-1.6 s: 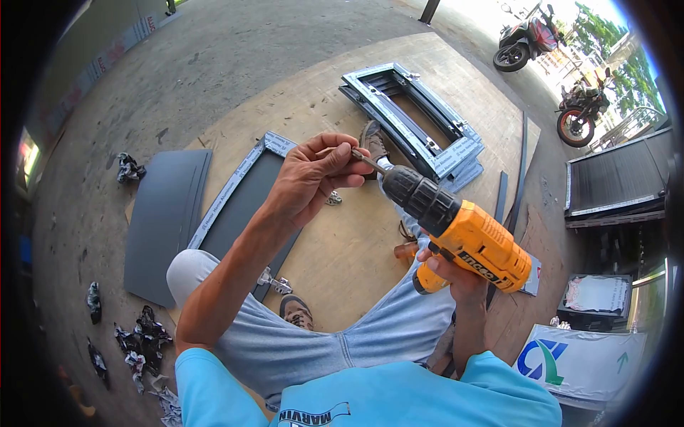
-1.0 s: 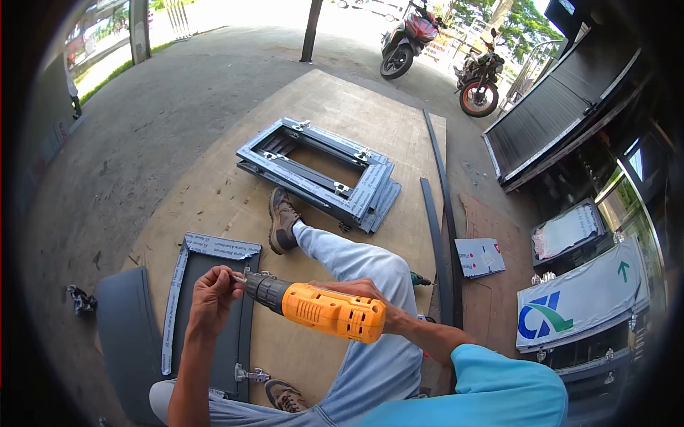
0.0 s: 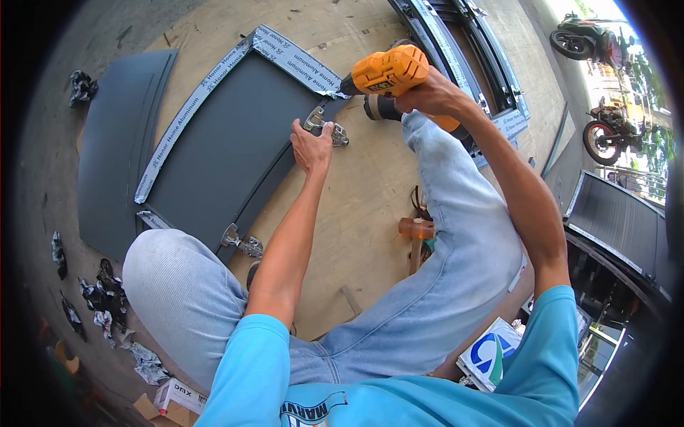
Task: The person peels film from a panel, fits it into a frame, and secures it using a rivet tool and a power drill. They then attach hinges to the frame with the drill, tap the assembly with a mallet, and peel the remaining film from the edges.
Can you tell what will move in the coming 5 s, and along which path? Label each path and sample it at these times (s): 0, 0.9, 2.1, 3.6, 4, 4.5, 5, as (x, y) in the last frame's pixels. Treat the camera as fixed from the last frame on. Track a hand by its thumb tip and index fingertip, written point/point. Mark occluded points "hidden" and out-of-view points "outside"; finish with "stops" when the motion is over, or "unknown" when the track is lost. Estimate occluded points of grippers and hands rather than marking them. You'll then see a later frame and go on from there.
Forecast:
orange cordless drill: (389, 75) (345, 86) (339, 91) (358, 95) (435, 257) (375, 349) (365, 352)
left hand: (330, 120)/(295, 116) (338, 129)/(313, 111) (338, 129)/(315, 112) (327, 129)/(313, 111) (384, 92)/(388, 61) (321, 336)/(362, 314) (340, 307)/(360, 308)
right hand: (401, 107)/(390, 86) (366, 111)/(360, 96) (361, 106)/(354, 94) (358, 133)/(360, 124) (409, 266)/(441, 228) (373, 336)/(387, 334) (366, 329)/(393, 329)

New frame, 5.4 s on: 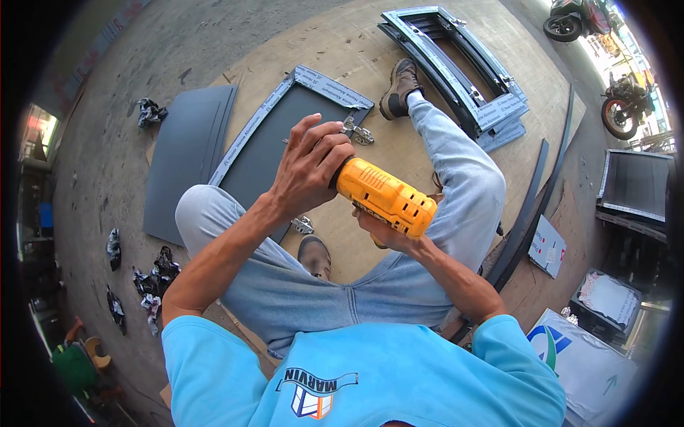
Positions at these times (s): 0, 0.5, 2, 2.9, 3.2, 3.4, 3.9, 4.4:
orange cordless drill: (382, 195) (372, 198) (371, 192) (368, 203) (370, 202) (371, 204) (370, 212) (372, 200)
left hand: (348, 173)/(348, 159) (316, 217)/(330, 200) (336, 213)/(335, 178) (318, 233)/(327, 208) (327, 229)/(330, 194) (322, 225)/(336, 195) (323, 236)/(334, 204) (319, 231)/(317, 200)
right hand: (358, 218)/(358, 193) (360, 227)/(351, 210) (361, 227)/(353, 204) (357, 234)/(350, 218) (358, 231)/(349, 209) (358, 228)/(348, 204) (360, 234)/(351, 208) (360, 232)/(349, 213)

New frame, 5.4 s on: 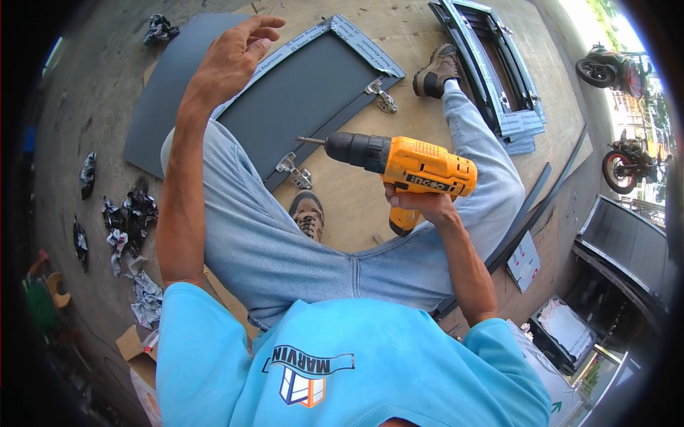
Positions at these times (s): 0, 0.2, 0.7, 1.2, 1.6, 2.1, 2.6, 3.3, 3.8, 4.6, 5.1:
orange cordless drill: (411, 168) (410, 167) (414, 166) (411, 170) (404, 180) (408, 176) (409, 177) (404, 170) (411, 170) (401, 173) (401, 169)
left hand: (266, 41)/(276, 23) (288, 54)/(291, 35) (367, 192)/(373, 141) (355, 181)/(371, 155) (347, 190)/(362, 163) (360, 200)/(365, 162) (364, 200)/(371, 163) (336, 65)/(330, 56) (360, 189)/(366, 154) (348, 141)/(349, 102) (280, 30)/(276, 19)
right hand: (393, 201)/(390, 180) (392, 200)/(389, 179) (393, 199)/(386, 165) (384, 201)/(378, 165) (383, 204)/(380, 150) (386, 201)/(384, 146) (389, 200)/(385, 148) (386, 199)/(382, 168) (387, 201)/(381, 166) (385, 197)/(378, 156) (383, 204)/(376, 187)

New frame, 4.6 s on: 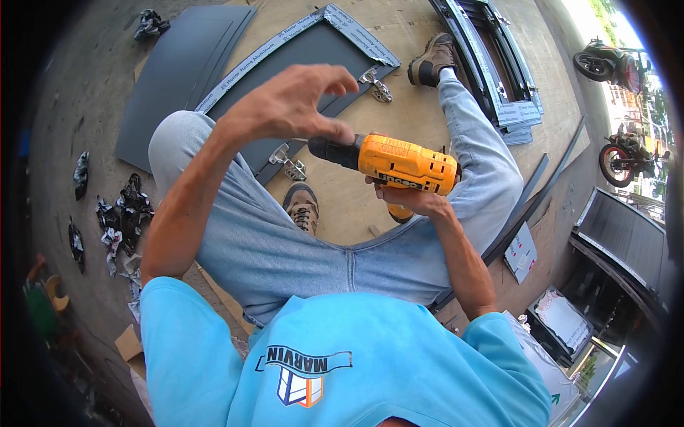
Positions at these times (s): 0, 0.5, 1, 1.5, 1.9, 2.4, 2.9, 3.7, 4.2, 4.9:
left hand: (342, 131)/(342, 90) (269, 16)/(266, 6) (347, 142)/(342, 92) (353, 184)/(357, 147) (333, 185)/(348, 168) (345, 190)/(362, 155) (345, 191)/(361, 154) (352, 178)/(359, 137) (301, 48)/(291, 33) (304, 47)/(297, 27)
right hand: (380, 188)/(373, 146) (379, 195)/(372, 178) (383, 192)/(376, 165) (380, 194)/(372, 166) (374, 198)/(367, 153) (377, 197)/(375, 142) (377, 194)/(378, 141) (382, 193)/(383, 135) (384, 185)/(383, 144) (382, 188)/(379, 157)

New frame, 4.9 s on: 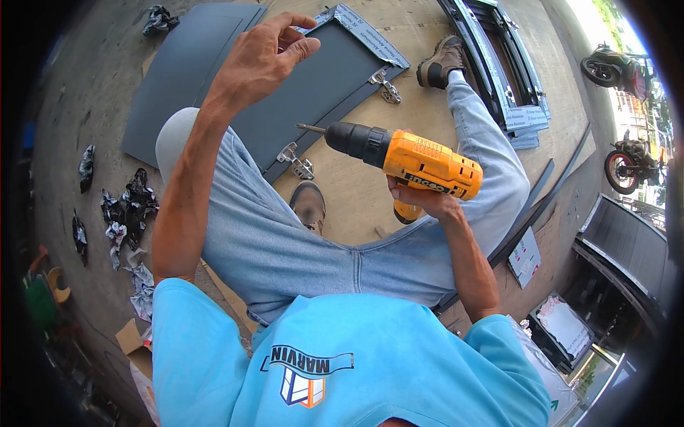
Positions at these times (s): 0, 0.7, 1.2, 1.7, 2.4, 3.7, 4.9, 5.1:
orange cordless drill: (417, 162) (443, 231) (452, 258) hidden hidden hidden hidden hidden
aluminum frame with gray panel and hinges: (307, 88) (307, 88) (307, 88) (307, 88) (296, 85) (342, 74) stops

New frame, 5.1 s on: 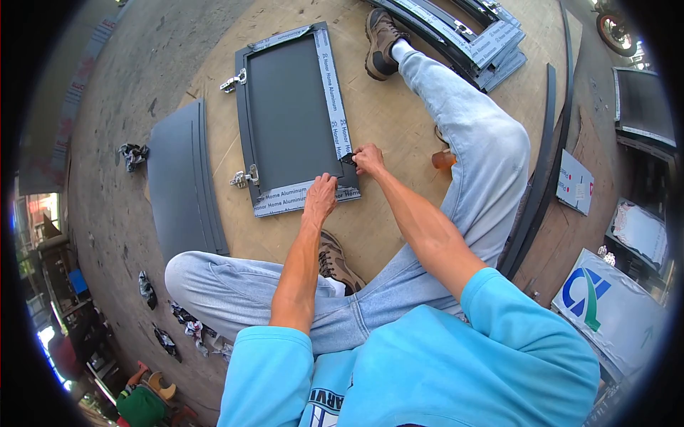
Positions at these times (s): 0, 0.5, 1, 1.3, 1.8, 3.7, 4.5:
aluminum frame with gray panel and hinges: (291, 120) (291, 119) (291, 98) (190, 31) outside outside (300, 118)
orange-headed mallet with wooden handle: (442, 161) (442, 161) hidden hidden hidden outside (508, 156)
left hand: (334, 193)/(333, 188) (346, 205)/(338, 167) (319, 182)/(319, 128) (140, 0)/outside unknown
right hand: (354, 158)/(354, 156) (354, 159)/(354, 159) (337, 110)/(340, 110) (499, 28)/(498, 22) (456, 199)/(462, 192) unknown

